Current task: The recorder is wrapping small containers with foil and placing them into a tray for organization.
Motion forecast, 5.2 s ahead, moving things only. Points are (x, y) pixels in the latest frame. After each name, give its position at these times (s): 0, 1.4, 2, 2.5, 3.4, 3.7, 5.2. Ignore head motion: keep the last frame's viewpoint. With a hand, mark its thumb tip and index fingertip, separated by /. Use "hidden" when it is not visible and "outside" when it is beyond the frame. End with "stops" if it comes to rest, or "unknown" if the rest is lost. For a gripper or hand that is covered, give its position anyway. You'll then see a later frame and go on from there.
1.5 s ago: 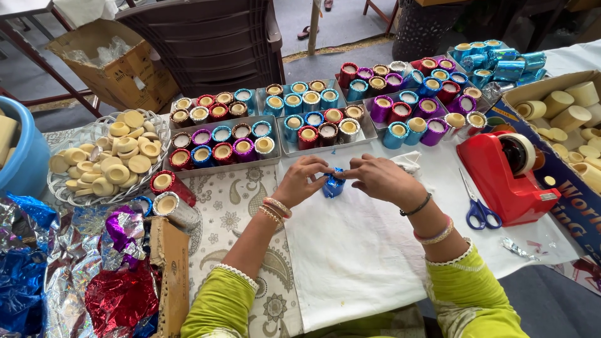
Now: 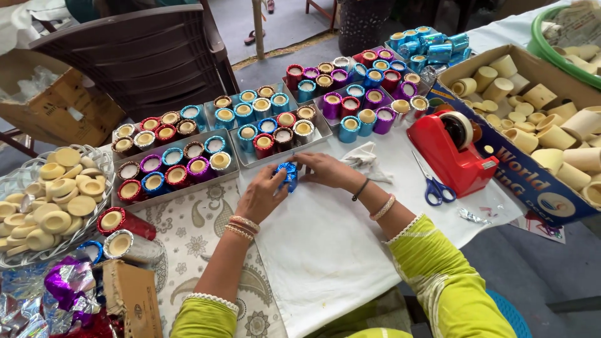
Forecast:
strip of clear tape: hidden hidden (481, 149) (490, 164) (403, 173) (301, 157) (289, 159)
right hand: (304, 179)/(288, 160) (484, 152)/(490, 153) (492, 156)/(493, 155) (498, 168)/(500, 168) (405, 173)/(404, 170) (302, 161)/(304, 159) (288, 166)/(290, 161)

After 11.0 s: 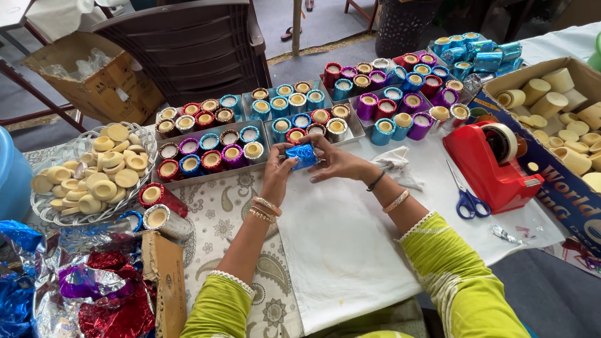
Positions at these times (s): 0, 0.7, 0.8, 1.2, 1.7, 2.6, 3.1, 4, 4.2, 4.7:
small container wrapped in blue foil: (300, 157) (311, 167) (312, 169) (312, 171) (308, 174) (305, 180) stops
left hand: (295, 159)/(291, 146) (307, 182)/(304, 158) (304, 180)/(306, 160) (306, 185)/(306, 162) (305, 184)/(302, 157) (303, 186)/(306, 173) (304, 178)/(305, 171) (305, 183)/(309, 170) (307, 185)/(311, 177) (302, 183)/(309, 171)
right hand: (310, 176)/(299, 142) (319, 181)/(301, 157) (319, 182)/(301, 158) (318, 184)/(302, 161) (316, 180)/(302, 157) (314, 181)/(310, 176) (315, 186)/(310, 179) (314, 187)/(311, 179) (315, 185)/(312, 178) (316, 182)/(311, 172)

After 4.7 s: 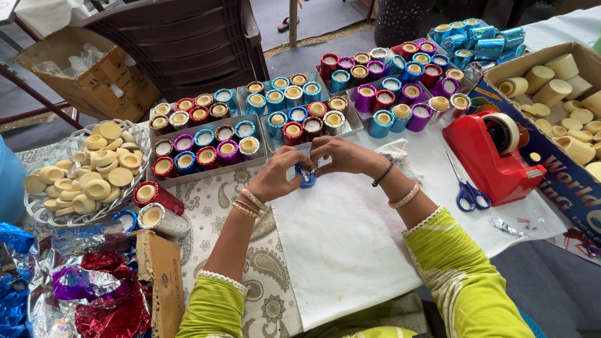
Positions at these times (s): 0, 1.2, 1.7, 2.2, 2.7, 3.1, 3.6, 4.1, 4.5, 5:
left hand: (303, 177)/(309, 166) (306, 169)/(303, 164) (304, 163)/(303, 158) (307, 180)/(305, 175) (307, 181)/(305, 177) (308, 180)/(306, 175) (307, 179)/(304, 175) (307, 172)/(297, 151) (305, 169)/(301, 158) (307, 169)/(301, 150)
right hand: (316, 176)/(312, 166) (310, 174)/(309, 166) (307, 172)/(309, 166) (307, 170)/(312, 163) (312, 156)/(312, 154) (310, 166)/(312, 162) (305, 159)/(304, 155) (311, 154)/(310, 146) (309, 153)/(307, 149) (310, 155)/(306, 149)

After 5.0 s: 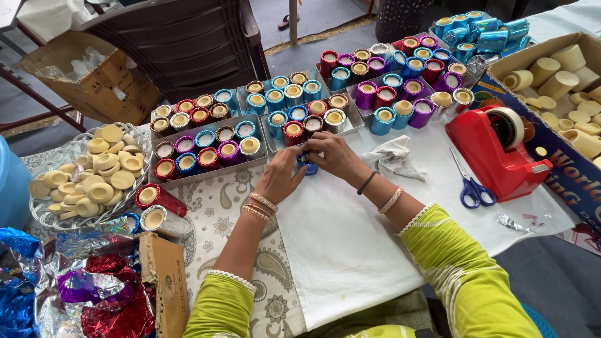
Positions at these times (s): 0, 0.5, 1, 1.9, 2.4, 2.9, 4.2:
left hand: (307, 168)/(301, 149) (306, 169)/(302, 151) (306, 168)/(302, 158) stops
right hand: (310, 154)/(305, 148) (321, 152)/(316, 150) (322, 158)/(311, 151) (314, 171)/(311, 162) (313, 170)/(310, 161) (310, 168)/(310, 159) (317, 143)/(311, 139)

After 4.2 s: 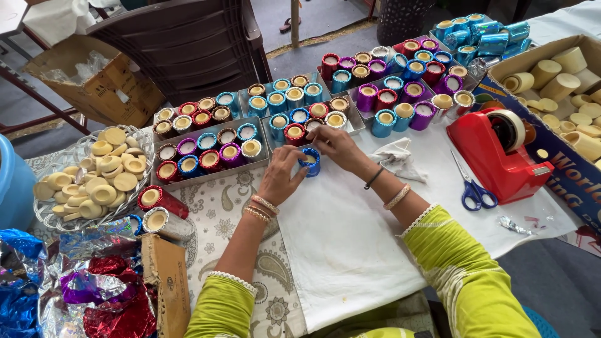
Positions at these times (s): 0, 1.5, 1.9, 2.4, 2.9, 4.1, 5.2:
left hand: (307, 170)/(303, 159) (297, 145)/(295, 142) (306, 151)/(303, 147) (306, 154)/(302, 151) (305, 149)/(307, 144) (298, 170)/(303, 161) (305, 154)/(301, 152)
right hand: (317, 144)/(311, 140) (311, 151)/(310, 147) (313, 145)/(314, 148) (322, 149)/(310, 147) (319, 156)/(309, 152) (312, 173)/(309, 164) (310, 155)/(309, 149)

